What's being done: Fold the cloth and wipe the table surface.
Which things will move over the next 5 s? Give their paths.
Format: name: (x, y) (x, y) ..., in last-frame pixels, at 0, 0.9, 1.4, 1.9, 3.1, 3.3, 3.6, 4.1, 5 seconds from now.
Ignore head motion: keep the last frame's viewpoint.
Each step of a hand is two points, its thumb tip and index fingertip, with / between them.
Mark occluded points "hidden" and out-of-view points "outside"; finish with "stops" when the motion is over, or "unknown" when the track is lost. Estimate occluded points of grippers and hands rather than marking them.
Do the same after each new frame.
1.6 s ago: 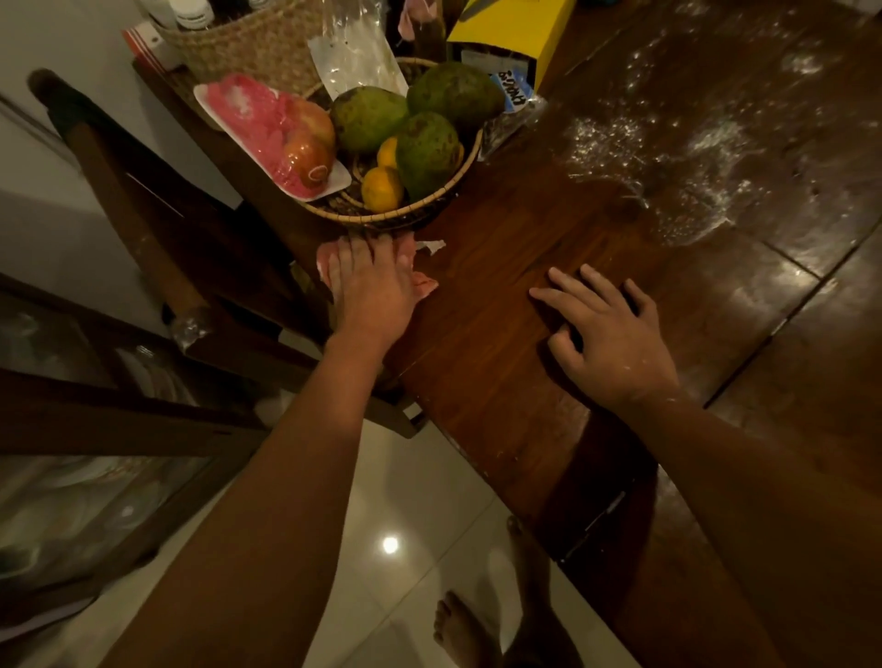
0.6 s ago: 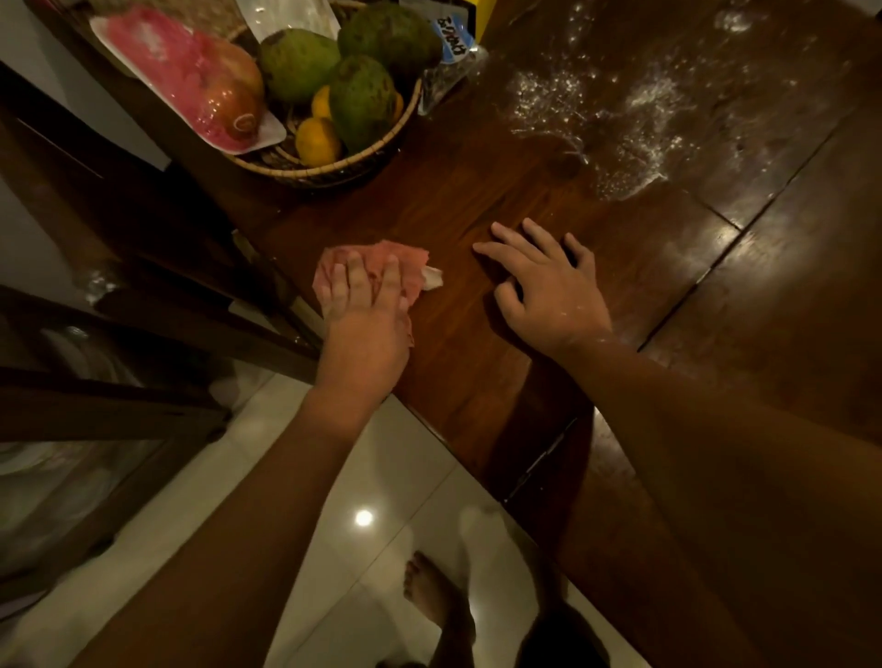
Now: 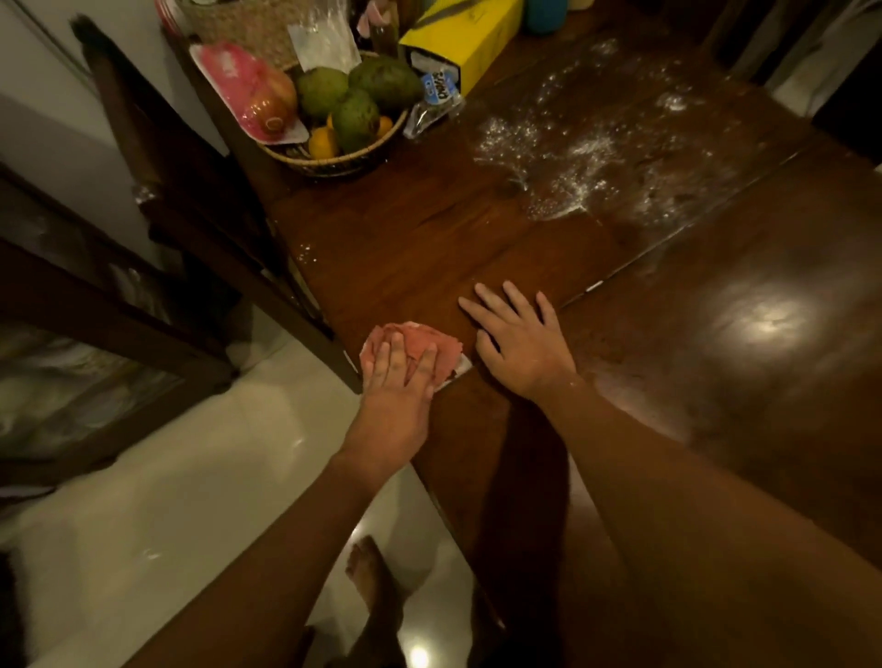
pink cleaning cloth: (411, 354) (536, 527) (713, 622) outside outside outside outside (794, 132) (826, 166)
left hand: (424, 384)/(428, 338) (542, 576)/(554, 511) (729, 665)/(736, 591) outside outside outside outside (824, 135)/(789, 113) (844, 154)/(804, 150)
right hand: (480, 335)/(465, 301) outside/(762, 654) outside outside outside outside outside outside outside/(856, 20)

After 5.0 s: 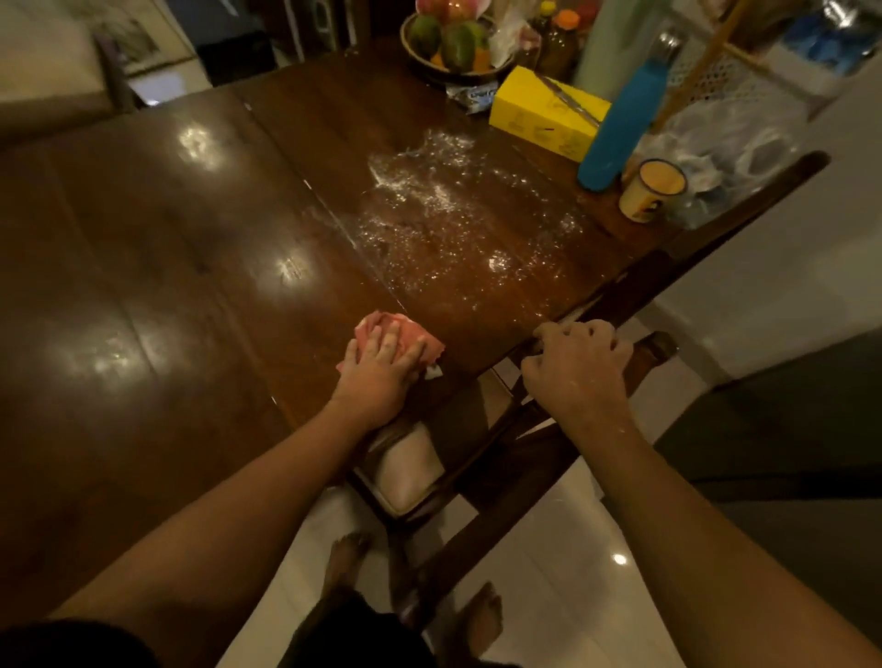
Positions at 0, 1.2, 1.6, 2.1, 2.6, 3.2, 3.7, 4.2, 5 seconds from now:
pink cleaning cloth: (398, 342) (539, 293) (542, 274) (478, 272) (532, 283) (570, 262) (582, 214) (601, 226) (620, 238)
left hand: (417, 368)/(423, 334) (538, 321)/(565, 301) (546, 308)/(569, 275) (475, 291)/(500, 263) (530, 312)/(553, 281) (565, 294)/(592, 259) (575, 245)/(600, 206) (585, 248)/(624, 220) (623, 265)/(645, 237)
right hand: (533, 351)/(541, 337) (631, 273)/(663, 235) (628, 281)/(656, 243) (629, 276)/(656, 241) (631, 278)/(655, 243) (614, 269)/(660, 234) (618, 267)/(661, 232) (612, 267)/(659, 228) (612, 270)/(649, 233)

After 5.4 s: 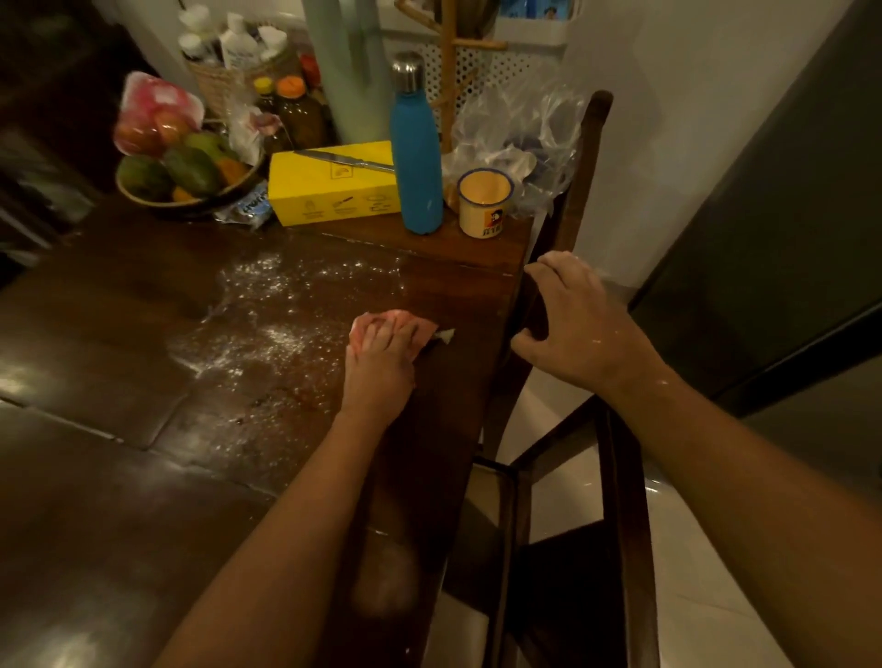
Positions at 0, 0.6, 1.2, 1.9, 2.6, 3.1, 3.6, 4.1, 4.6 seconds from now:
pink cleaning cloth: (393, 333) (308, 492) (237, 614) (166, 481) (195, 420) (299, 369) (280, 370) (341, 330) (343, 327)
left hand: (408, 357)/(411, 316) (334, 528)/(324, 464) (285, 627)/(258, 577) (207, 460)/(159, 458) (228, 423)/(204, 398) (321, 383)/(318, 352) (293, 386)/(293, 353) (355, 343)/(351, 310) (354, 341)/(354, 309)
right hand: (511, 334)/(527, 263) (508, 345)/(528, 272) (511, 352)/(513, 301) (339, 472)/(345, 411) (339, 465)/(346, 409) (348, 448)/(377, 387) (356, 433)/(388, 380) (359, 429)/(386, 378) (354, 418)/(390, 365)

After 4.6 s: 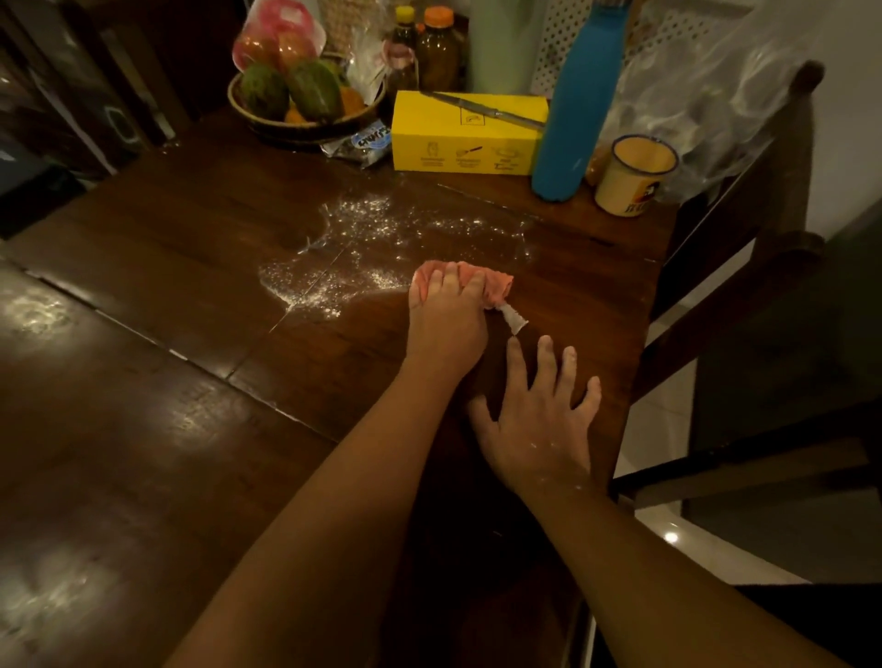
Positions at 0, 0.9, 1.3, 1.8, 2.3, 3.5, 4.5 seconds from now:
pink cleaning cloth: (460, 284) (534, 228) (523, 209) (423, 205) (337, 183) (427, 195) (309, 188)
left hand: (472, 301)/(475, 265) (534, 242)/(556, 224) (532, 231)/(544, 201) (426, 226)/(441, 201) (350, 219)/(352, 179) (417, 216)/(444, 181) (311, 216)/(323, 184)
right hand: (471, 389)/(518, 335) (473, 374)/(506, 326) (474, 370)/(508, 321) (477, 364)/(504, 322) (477, 364)/(504, 321) (474, 362)/(501, 314) (475, 360)/(500, 314)

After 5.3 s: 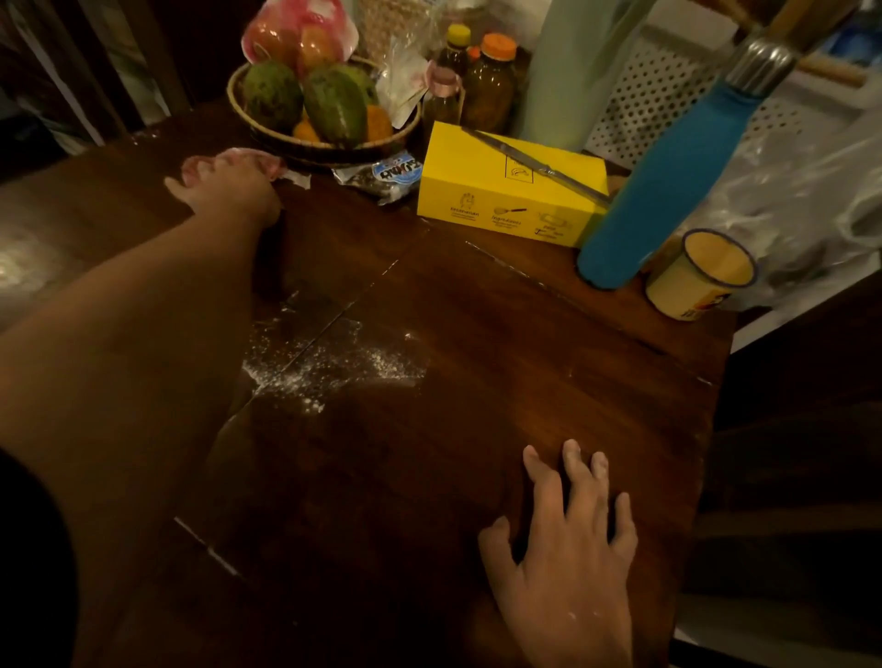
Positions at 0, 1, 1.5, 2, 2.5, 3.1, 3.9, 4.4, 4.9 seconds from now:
pink cleaning cloth: (237, 169) (195, 164) (149, 138) (224, 239) (202, 424) (290, 377) (291, 344) (313, 337) (383, 458)
left hand: (270, 201)/(241, 155) (208, 195)/(210, 145) (170, 168)/(192, 129) (224, 252)/(246, 219) (190, 470)/(238, 403) (282, 406)/(326, 362) (318, 378)/(318, 323) (335, 363)/(332, 311) (346, 490)/(406, 433)
right hand: (503, 517)/(528, 434) (340, 340)/(362, 285) (342, 343)/(362, 283) (349, 332)/(361, 291) (389, 364)/(416, 323) (400, 476)/(444, 407) (401, 460)/(443, 396) (394, 465)/(436, 389) (463, 450)/(495, 377)

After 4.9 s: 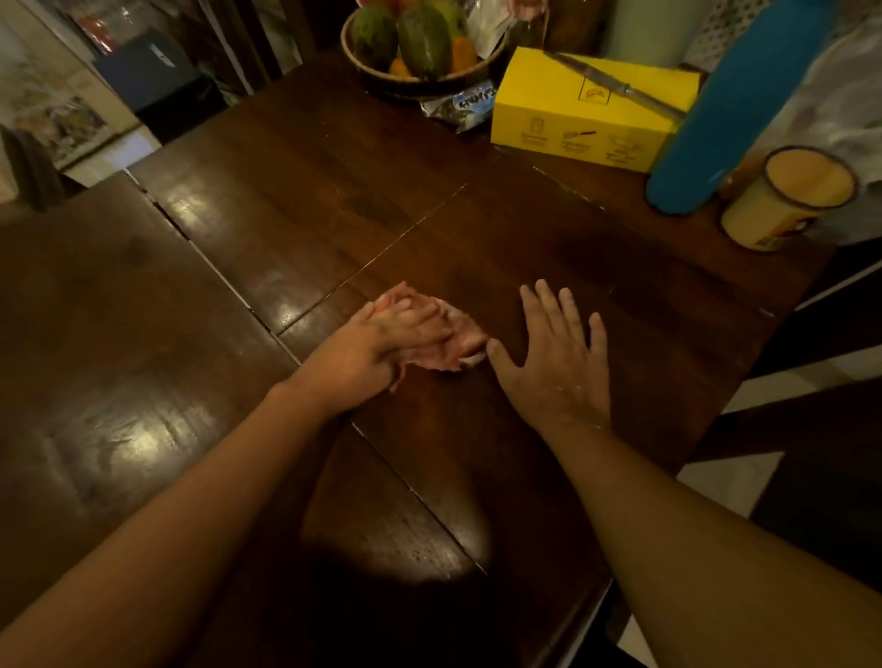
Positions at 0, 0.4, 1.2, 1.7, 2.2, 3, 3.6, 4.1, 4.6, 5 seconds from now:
pink cleaning cloth: (429, 332) (472, 305) (417, 515) (442, 433) (616, 292) (436, 653) outside outside outside outside
left hand: (400, 351)/(447, 314) (461, 335)/(500, 293) (393, 556)/(445, 508) (304, 447)/(318, 383) (303, 457)/(313, 403) (268, 515)/(295, 455) outside/(124, 645) outside outside outside
right hand: (494, 337)/(533, 283) (524, 327)/(538, 282) (492, 406)/(522, 348) (374, 471)/(400, 408) (580, 301)/(606, 267) outside/(404, 602) outside outside outside outside

